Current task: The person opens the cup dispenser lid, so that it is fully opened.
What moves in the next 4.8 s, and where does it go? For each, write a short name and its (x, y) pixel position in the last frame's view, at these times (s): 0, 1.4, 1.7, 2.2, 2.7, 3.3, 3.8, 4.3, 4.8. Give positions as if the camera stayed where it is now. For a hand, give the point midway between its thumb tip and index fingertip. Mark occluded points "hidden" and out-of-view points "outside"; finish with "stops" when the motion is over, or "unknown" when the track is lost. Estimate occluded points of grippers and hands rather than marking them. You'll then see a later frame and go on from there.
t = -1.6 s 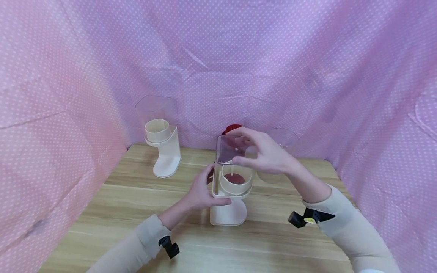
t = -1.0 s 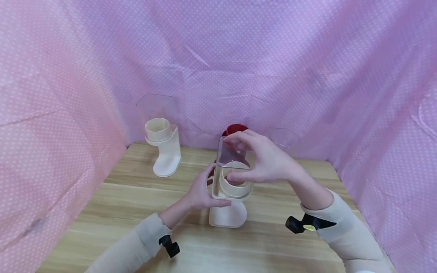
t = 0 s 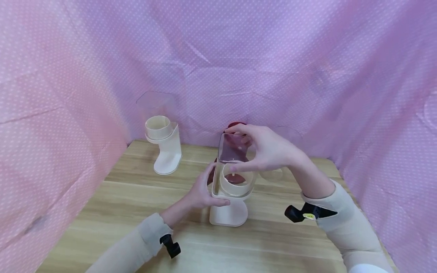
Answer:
clear plastic dispenser cover: (237, 159) (238, 155) (243, 150) (281, 123) (319, 112) (327, 122) (327, 134) (316, 150) (308, 160)
right hand: (225, 151) (226, 151) (231, 147) (283, 97) (329, 82) (344, 96) (339, 108) (323, 128) (313, 143)

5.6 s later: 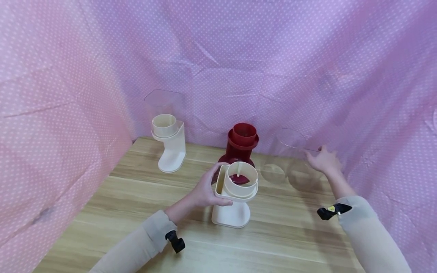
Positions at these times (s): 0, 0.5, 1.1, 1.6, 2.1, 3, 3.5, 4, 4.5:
cream cup dispenser base: (234, 196) (231, 197) (231, 199) (226, 198) (223, 196) (221, 190) (217, 186) (211, 169) (207, 157)
left hand: (230, 185) (226, 179) (239, 180) (232, 178) (231, 175) (228, 169) (224, 163) (215, 147) (208, 133)

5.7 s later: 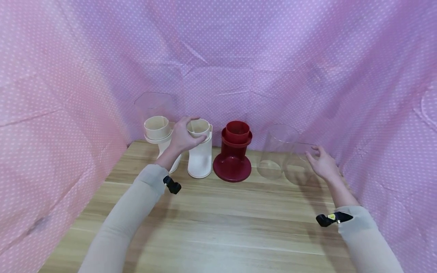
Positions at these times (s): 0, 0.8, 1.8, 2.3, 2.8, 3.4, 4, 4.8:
clear plastic dispenser cover: (155, 113) (155, 113) (155, 113) (155, 113) (155, 112) (158, 111) (178, 118) (246, 130)
cream cup dispenser base: (162, 145) (162, 145) (162, 145) (162, 145) (165, 146) (168, 147) (189, 165) (236, 177)
left hand: (200, 127) (200, 126) (153, 115) (134, 113) (134, 111) (140, 105) (158, 112) (227, 132)
right hand: (311, 150) (311, 148) (253, 114) (189, 113) (158, 112) (162, 113) (190, 117) (263, 142)

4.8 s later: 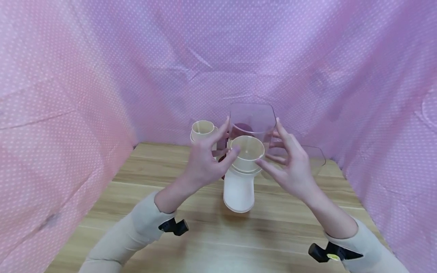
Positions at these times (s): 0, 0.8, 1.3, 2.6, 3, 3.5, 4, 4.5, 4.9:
clear plastic dispenser cover: (251, 132) (249, 146) (248, 151) (247, 157) stops
cream cup dispenser base: (241, 177) (240, 186) (239, 190) stops
left hand: (233, 133) (234, 148) (233, 153) (232, 161) (220, 143) (226, 143) (224, 150) (224, 153) (227, 157)
right hand: (267, 143) (265, 158) (263, 162) (262, 169) (268, 164) (260, 158) (260, 156) (264, 154) (261, 160)

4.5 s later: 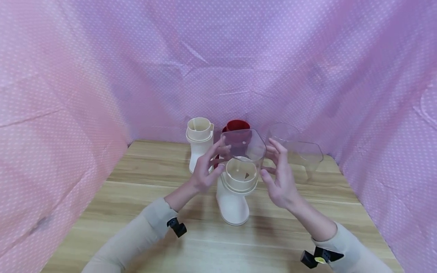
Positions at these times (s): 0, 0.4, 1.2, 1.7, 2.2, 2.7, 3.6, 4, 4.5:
left hand: (222, 152) (225, 157) (226, 162) (230, 164) (231, 164) (238, 166) (236, 180) (235, 180) (232, 179)
right hand: (264, 154) (260, 160) (265, 159) (258, 159) (259, 155) (264, 158) (247, 127) (227, 153) (224, 152)

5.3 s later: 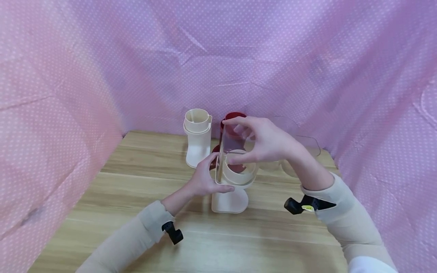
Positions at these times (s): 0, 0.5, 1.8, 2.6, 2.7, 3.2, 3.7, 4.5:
clear plastic dispenser cover: (240, 149) (244, 151) (262, 139) (312, 111) (319, 112) (338, 119) (342, 128) (330, 146)
right hand: (225, 142) (231, 147) (256, 123) (328, 83) (334, 84) (357, 90) (359, 102) (343, 124)

